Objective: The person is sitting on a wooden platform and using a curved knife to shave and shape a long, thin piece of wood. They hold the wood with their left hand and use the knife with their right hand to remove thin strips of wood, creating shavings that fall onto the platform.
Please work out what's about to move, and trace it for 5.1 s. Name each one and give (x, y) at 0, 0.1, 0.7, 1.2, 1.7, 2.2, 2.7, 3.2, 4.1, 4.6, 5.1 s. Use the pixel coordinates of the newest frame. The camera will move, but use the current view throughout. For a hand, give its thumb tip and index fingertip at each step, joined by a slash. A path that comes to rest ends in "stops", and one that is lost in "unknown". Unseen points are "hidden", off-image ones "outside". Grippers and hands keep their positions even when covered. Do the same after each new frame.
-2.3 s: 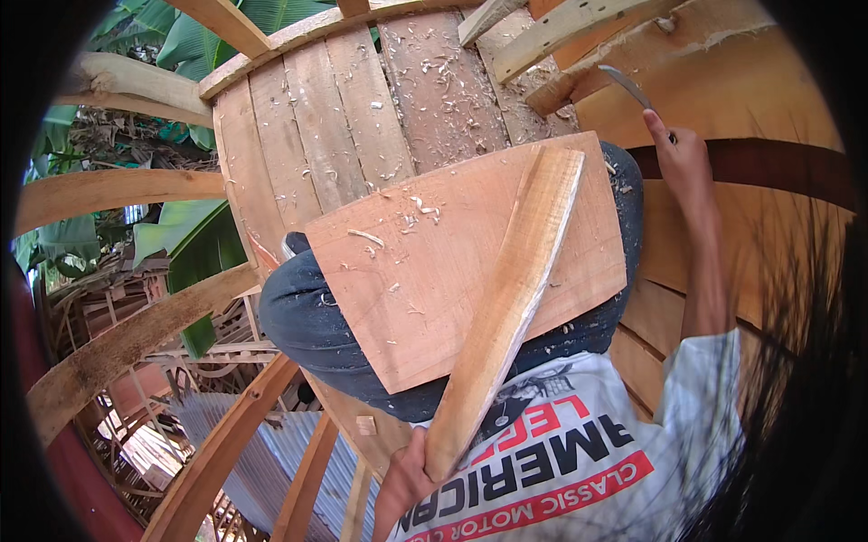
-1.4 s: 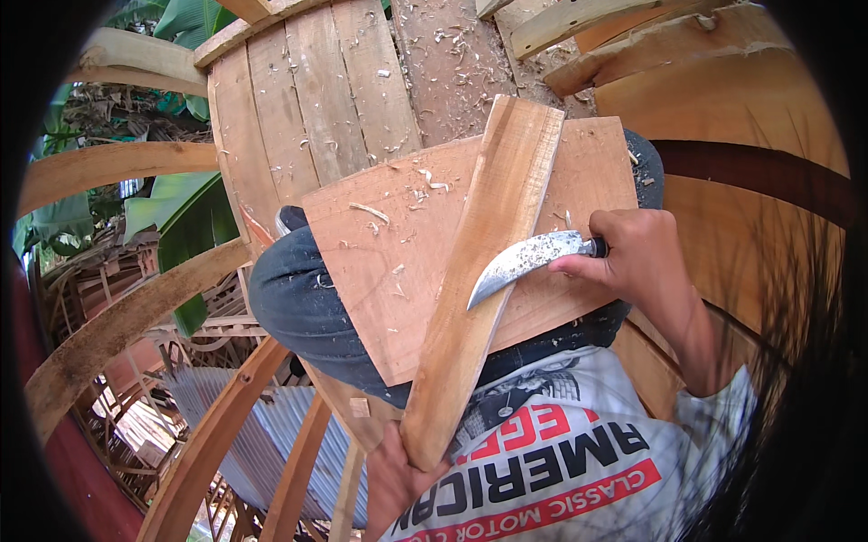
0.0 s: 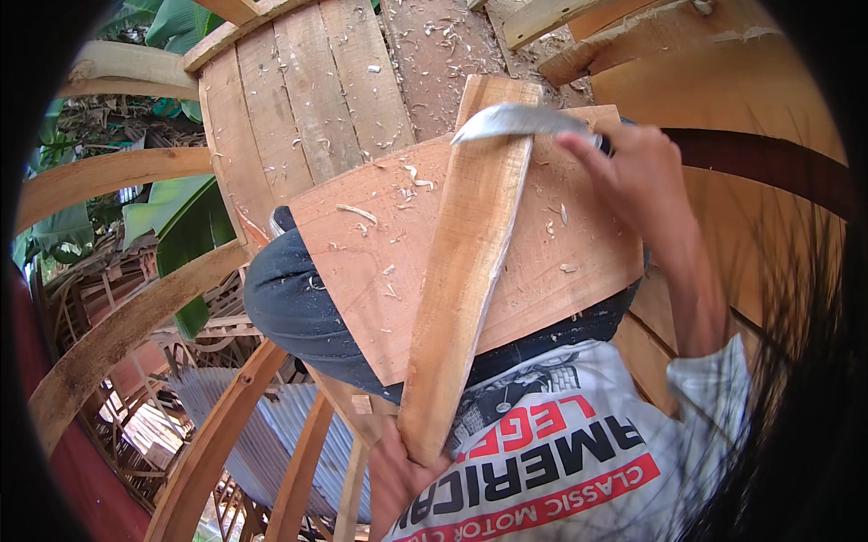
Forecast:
long thin wooden plank: (467, 260) (478, 260) (465, 254) (476, 260) (489, 265) (500, 262) (475, 274) (472, 253) (465, 265) (474, 260) (505, 268)
curved knife: (540, 122) (598, 98) (631, 130) (560, 126) (561, 160) (626, 112) (522, 233) (543, 178) (494, 222) (521, 167) (597, 161)
left hand: (444, 452)/(405, 425) (444, 448)/(406, 425) (441, 447)/(404, 417) (446, 444)/(406, 426) (452, 447)/(412, 428) (457, 442)/(412, 427) (442, 434)/(419, 416) (431, 433)/(420, 413) (446, 431)/(432, 408) (443, 429)/(430, 405) (436, 432)/(424, 405)
right hand: (573, 145)/(615, 162) (594, 121)/(633, 146) (640, 155)/(665, 186) (568, 137)/(613, 151) (575, 182)/(618, 186) (628, 134)/(656, 170) (536, 252)/(578, 242) (553, 204)/(590, 203) (526, 217)/(570, 211) (547, 214)/(563, 205) (601, 245)/(586, 254)

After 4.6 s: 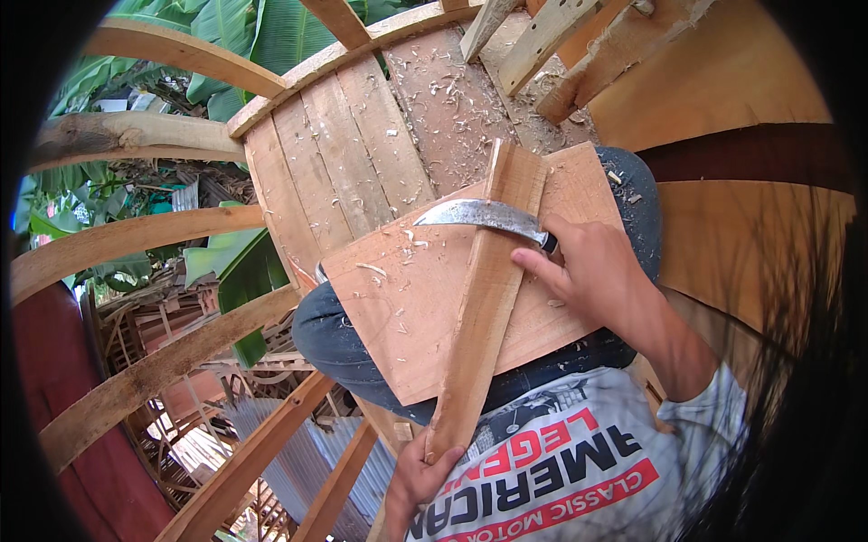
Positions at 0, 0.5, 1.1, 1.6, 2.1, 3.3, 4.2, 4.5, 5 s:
long thin wooden plank: (488, 298) (517, 304) (538, 282) (554, 284) (550, 302) (543, 308) (534, 306) (531, 301) (525, 299)
curved knife: (499, 217) (566, 199) (538, 306) (556, 312) (585, 252) (582, 239) (637, 211) (579, 244) (559, 257)
right hand: (522, 256)/(546, 243) (576, 277)/(567, 286) (585, 330)/(569, 339) (595, 355)/(580, 352) (615, 309)/(601, 300) (609, 303)/(592, 292) (645, 279)/(624, 272) (606, 305)/(588, 298) (600, 296)/(580, 294)

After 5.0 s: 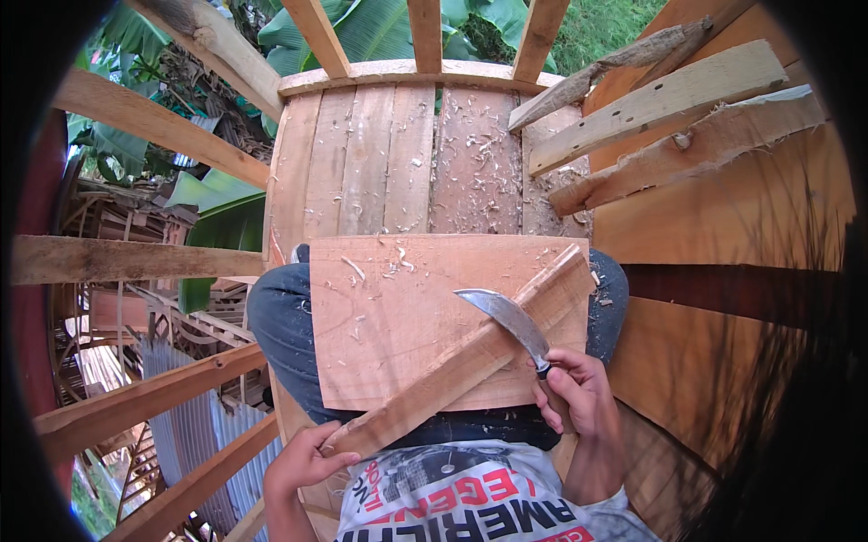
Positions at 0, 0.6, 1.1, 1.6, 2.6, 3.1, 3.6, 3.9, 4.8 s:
long thin wooden plank: (473, 358) (471, 345) (466, 303) (440, 288) (510, 338) (503, 336) (494, 309) (508, 329) (490, 348)
curved knife: (522, 327) (582, 306) (591, 291) (556, 312) (560, 367) (551, 317) (503, 339) (559, 293) (510, 354)
left hand: (360, 458)/(350, 442) (366, 463)/(365, 455) (391, 447)/(395, 433) (427, 438)/(425, 387) (459, 474)/(484, 428) (434, 475)/(460, 431) (428, 468)/(454, 419) (436, 469)/(457, 420) (399, 500)/(420, 469)
right hand: (547, 373)/(528, 365) (588, 356)/(569, 335) (598, 346)/(576, 296) (530, 383)/(539, 343) (545, 388)/(579, 388) (526, 336)/(603, 322) (497, 337)/(564, 338) (543, 317)/(594, 332) (513, 376)/(547, 378)

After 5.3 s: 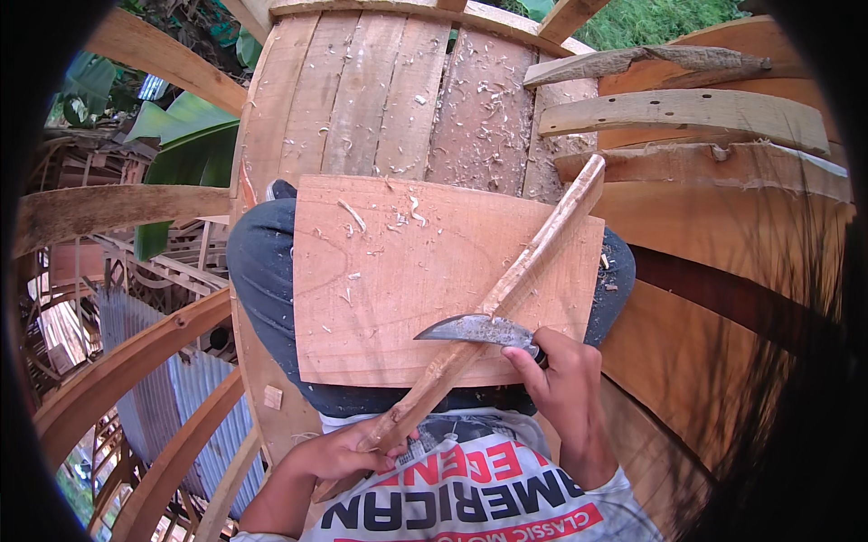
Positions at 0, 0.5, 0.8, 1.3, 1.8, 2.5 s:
curved knife: (491, 329) (483, 353) (488, 347) (499, 327) stops
right hand: (511, 351)/(537, 355) (511, 393)/(513, 385) (514, 387)/(513, 378) (519, 376)/(514, 368) (529, 355)/(535, 340) (526, 390)/(511, 361)

